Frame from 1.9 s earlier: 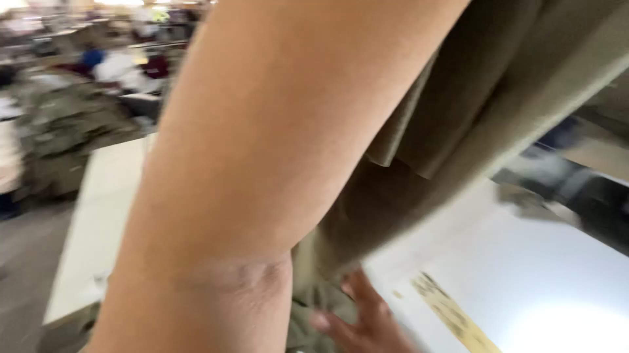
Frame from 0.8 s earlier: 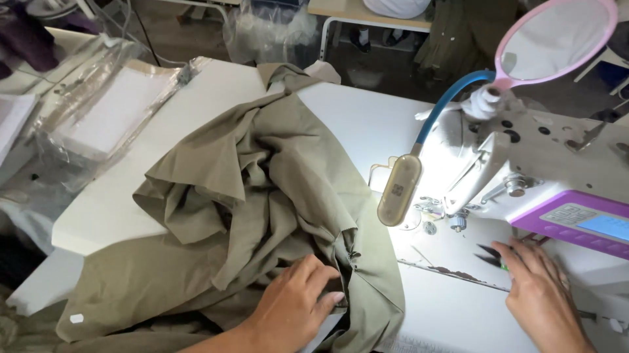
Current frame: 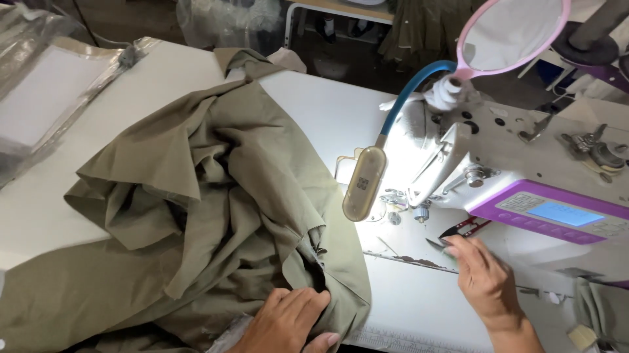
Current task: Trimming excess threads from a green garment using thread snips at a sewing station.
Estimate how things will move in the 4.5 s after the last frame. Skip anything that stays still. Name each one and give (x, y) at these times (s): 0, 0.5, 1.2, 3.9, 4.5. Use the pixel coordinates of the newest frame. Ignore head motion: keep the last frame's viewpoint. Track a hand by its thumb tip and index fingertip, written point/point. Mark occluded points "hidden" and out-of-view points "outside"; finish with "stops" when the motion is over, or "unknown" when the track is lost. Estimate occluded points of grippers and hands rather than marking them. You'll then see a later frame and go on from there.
olive green garment: (211, 216) (211, 218) (216, 218) (210, 222) (245, 187)
green thread snips: (448, 251) (321, 255) (428, 254) (448, 246) (448, 246)
left hand: (336, 331)/(330, 294) (334, 331)/(332, 299) (306, 266)/(275, 223) outside (351, 271)/(348, 266)
right hand: (449, 248)/(447, 237) (333, 260)/(328, 241) (421, 258)/(426, 235) (310, 304)/(312, 281) (417, 295)/(414, 285)

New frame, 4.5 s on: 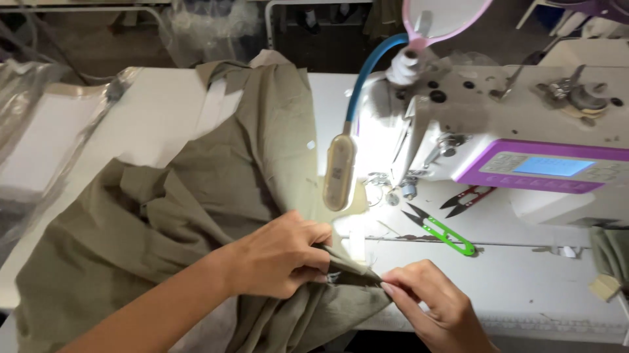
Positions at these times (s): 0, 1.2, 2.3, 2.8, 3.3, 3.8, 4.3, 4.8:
olive green garment: (201, 216) (222, 196) (218, 198) (221, 197) (223, 193) (221, 196) (221, 197) (232, 192)
left hand: (318, 279)/(312, 275) (332, 266)/(327, 260) (328, 254)/(332, 253) (330, 252)/(332, 257) (341, 275)/(335, 255) (335, 265)/(327, 259) (323, 252)/(323, 248) (322, 246)/(323, 239)
right hand: (387, 293)/(383, 283) (345, 271)/(341, 264) (351, 271)/(349, 264) (351, 269)/(349, 261) (353, 272)/(351, 260) (351, 269)/(349, 257) (364, 282)/(370, 275) (377, 275)/(382, 271)

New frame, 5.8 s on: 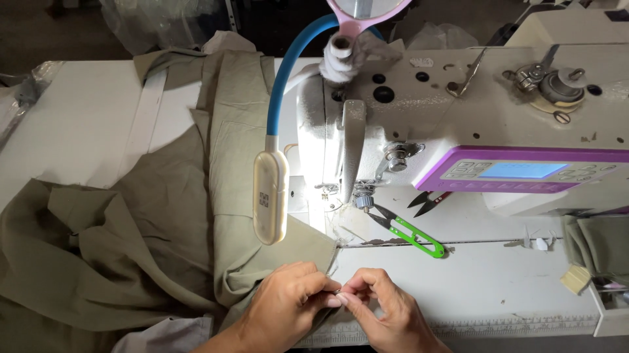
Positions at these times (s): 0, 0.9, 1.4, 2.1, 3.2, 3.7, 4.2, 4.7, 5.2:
olive green garment: (162, 226) (172, 221) (175, 219) (173, 220) (121, 261) (133, 243) (127, 213) (146, 204) (152, 210)
green thread snips: (410, 232) (362, 305) (362, 304) (361, 303) (388, 249) stops
left hand: (338, 301)/(334, 293) (325, 291)/(326, 288) (325, 293)/(328, 288) (324, 294)/(325, 290) (198, 301)/(190, 277) (183, 211)/(187, 188) (172, 283)/(135, 245) (176, 161)/(173, 144) (182, 270)/(150, 228)
right hand: (346, 299)/(351, 288) (349, 312)/(344, 297) (349, 311)/(344, 299) (348, 310)/(344, 300) (231, 331)/(208, 296) outside (284, 346)/(267, 327) (261, 350)/(271, 349) outside/(272, 338)

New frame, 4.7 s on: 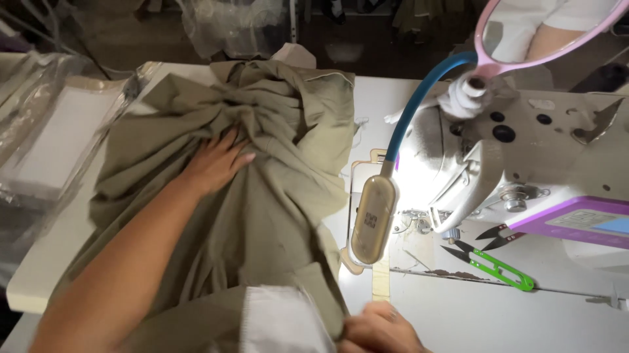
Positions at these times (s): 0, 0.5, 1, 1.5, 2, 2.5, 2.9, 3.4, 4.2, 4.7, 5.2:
olive green garment: (231, 191) (240, 198) (237, 201) (223, 217) (230, 220) (230, 220) (233, 220) (220, 211) (243, 223) (240, 228) (241, 230)
green thread snips: (490, 266) (490, 266) (490, 266) (459, 264) outside outside outside outside outside outside outside
left hand: (250, 157)/(246, 142) (255, 257)/(228, 215) (260, 199)/(258, 163) (352, 350)/(366, 326) (356, 340)/(358, 335) (358, 349)/(363, 340) outside/(367, 350) outside (366, 336)/(367, 307) (359, 333)/(366, 301) (364, 340)/(366, 301)
right hand: (337, 342)/(346, 344) outside/(341, 335) outside/(359, 349) (467, 266)/(461, 253) outside/(397, 342) outside/(403, 347) outside/(396, 342) outside/(375, 346) outside/(368, 339) outside/(371, 340) outside/(379, 348)

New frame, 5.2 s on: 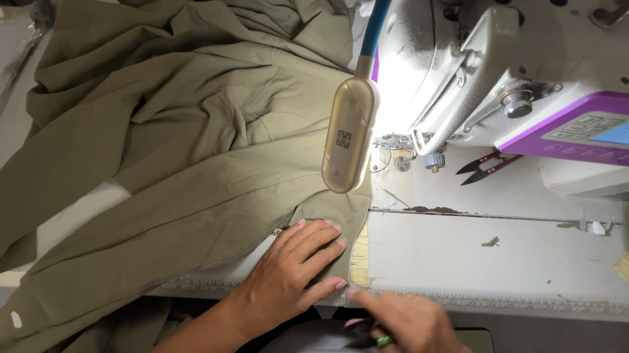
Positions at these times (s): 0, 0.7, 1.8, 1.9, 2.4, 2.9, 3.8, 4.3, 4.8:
olive green garment: (192, 172) (186, 176) (191, 180) (190, 180) (190, 152) (193, 156) (196, 173) (199, 174) (202, 174)
green thread snips: (378, 338) (370, 259) (357, 267) (363, 268) hidden hidden hidden (388, 340) (393, 337)
left hand: (340, 283)/(343, 244) (337, 288)/(340, 244) (337, 287)/(340, 246) (338, 288)/(341, 244) (332, 300)/(327, 298) (343, 244)/(348, 209) (349, 259)/(356, 219) stops
right hand: (363, 332)/(357, 290) (379, 263)/(378, 247) (377, 273)/(363, 257) (371, 274)/(373, 260) (362, 311)/(363, 269) (366, 335)/(381, 331) (378, 346)/(366, 336) (379, 337)/(366, 324) (380, 333)/(364, 322)

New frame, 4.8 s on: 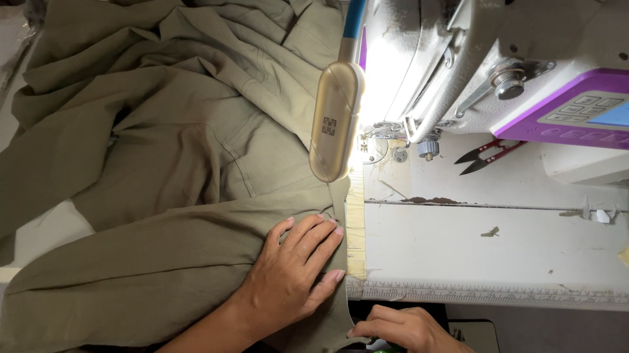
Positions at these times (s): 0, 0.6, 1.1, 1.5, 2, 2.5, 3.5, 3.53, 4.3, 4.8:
olive green garment: (187, 186) (179, 191) (176, 196) (180, 194) (175, 196) (152, 174) (171, 163) (174, 162) (179, 162) (174, 175)
green thread snips: (383, 349) (374, 257) (360, 252) (360, 253) (397, 253) hidden hidden hidden hidden hidden
left hand: (339, 274)/(340, 230) (336, 278)/(335, 233) (332, 281)/(334, 236) (332, 281)/(334, 236) (333, 285)/(328, 237) (287, 313)/(277, 306) (329, 254)/(341, 223) (329, 256)/(342, 224) (329, 271)/(337, 249) (327, 279)/(333, 252)
right hand: (371, 345)/(354, 334) (383, 261)/(381, 248) (376, 254)/(358, 242) (374, 256)/(354, 243) (382, 249)/(388, 225) (333, 296)/(320, 283) (360, 326)/(357, 317) (359, 327)/(356, 319) (347, 335)/(343, 325) (352, 323)/(347, 319)

